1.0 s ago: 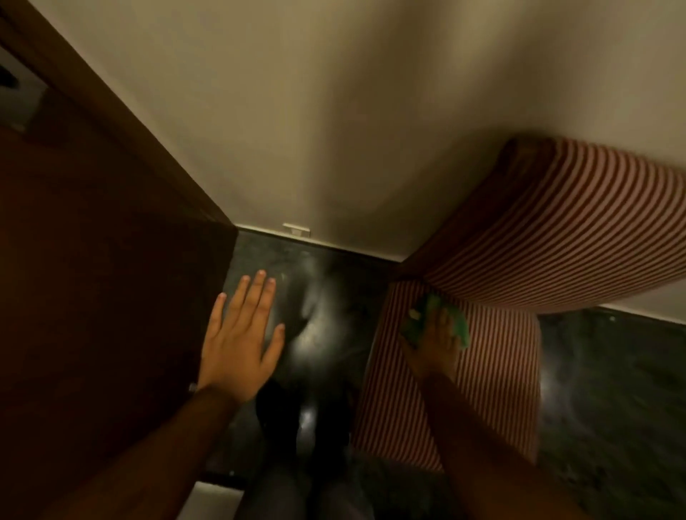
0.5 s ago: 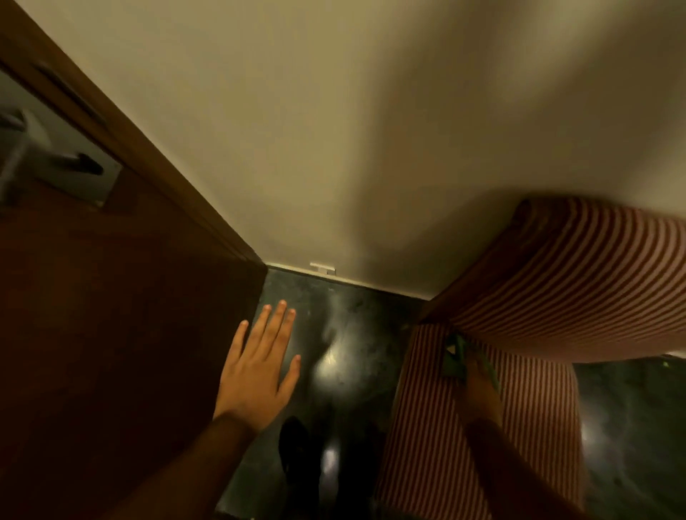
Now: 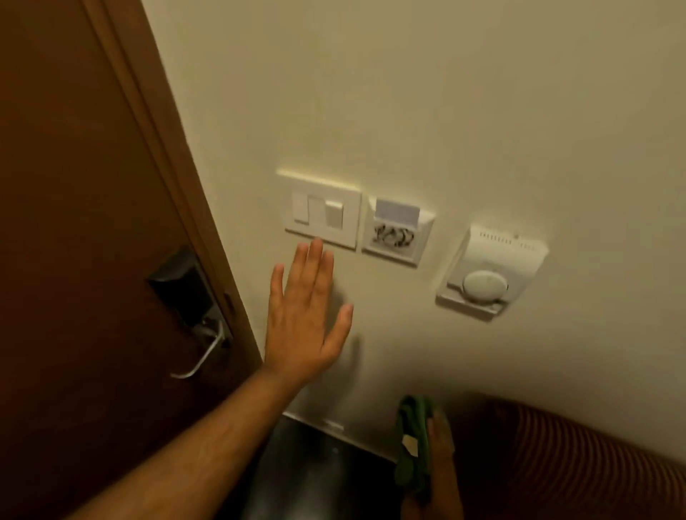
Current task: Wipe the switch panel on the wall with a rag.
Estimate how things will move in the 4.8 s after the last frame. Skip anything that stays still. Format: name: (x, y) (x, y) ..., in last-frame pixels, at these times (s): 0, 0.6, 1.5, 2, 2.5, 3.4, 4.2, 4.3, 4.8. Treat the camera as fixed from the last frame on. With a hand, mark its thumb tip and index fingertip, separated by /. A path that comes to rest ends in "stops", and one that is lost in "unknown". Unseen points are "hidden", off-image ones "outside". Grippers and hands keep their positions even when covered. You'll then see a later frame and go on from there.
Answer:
green rag: (418, 442) (395, 287) (390, 285) (368, 274) (385, 276) (367, 270) (397, 274) (386, 268) (396, 267)
left hand: (345, 298)/(319, 244) (368, 119)/(362, 42) (359, 125)/(345, 32) (356, 120)/(342, 37) (356, 122)/(345, 33) (355, 119)/(342, 36) stops
right hand: (405, 443)/(434, 404) (387, 316)/(401, 268) (381, 304)/(395, 263) (354, 283)/(371, 251) (368, 283)/(386, 255) (353, 290)/(368, 243) (376, 278)/(411, 250) (367, 272)/(400, 243) (379, 271)/(407, 244)

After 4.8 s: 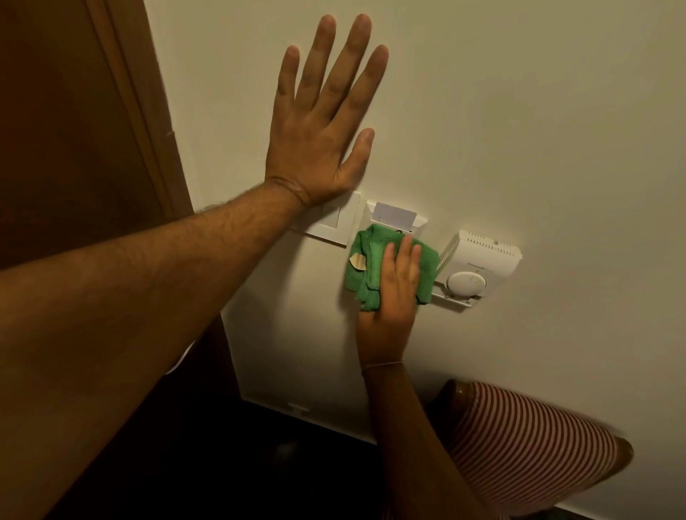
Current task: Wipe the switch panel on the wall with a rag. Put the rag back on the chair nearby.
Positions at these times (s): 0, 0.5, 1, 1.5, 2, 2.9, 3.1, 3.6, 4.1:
green rag: (390, 266) (393, 265) (365, 256) (356, 256) (357, 254) (390, 304) (394, 349) (436, 519) outside
left hand: (364, 124)/(360, 44) (366, 121)/(360, 42) (368, 121)/(360, 41) (365, 116)/(354, 40) (364, 115)/(352, 43) (365, 127)/(360, 44) (349, 242)/(332, 177) (345, 495)/(342, 445) outside/(331, 483)
right hand: (375, 270)/(401, 245) (374, 271)/(394, 241) (348, 268)/(361, 231) (339, 266)/(344, 234) (337, 262)/(347, 231) (370, 318)/(376, 281) (379, 367)/(380, 329) outside/(419, 498) outside/(420, 501)

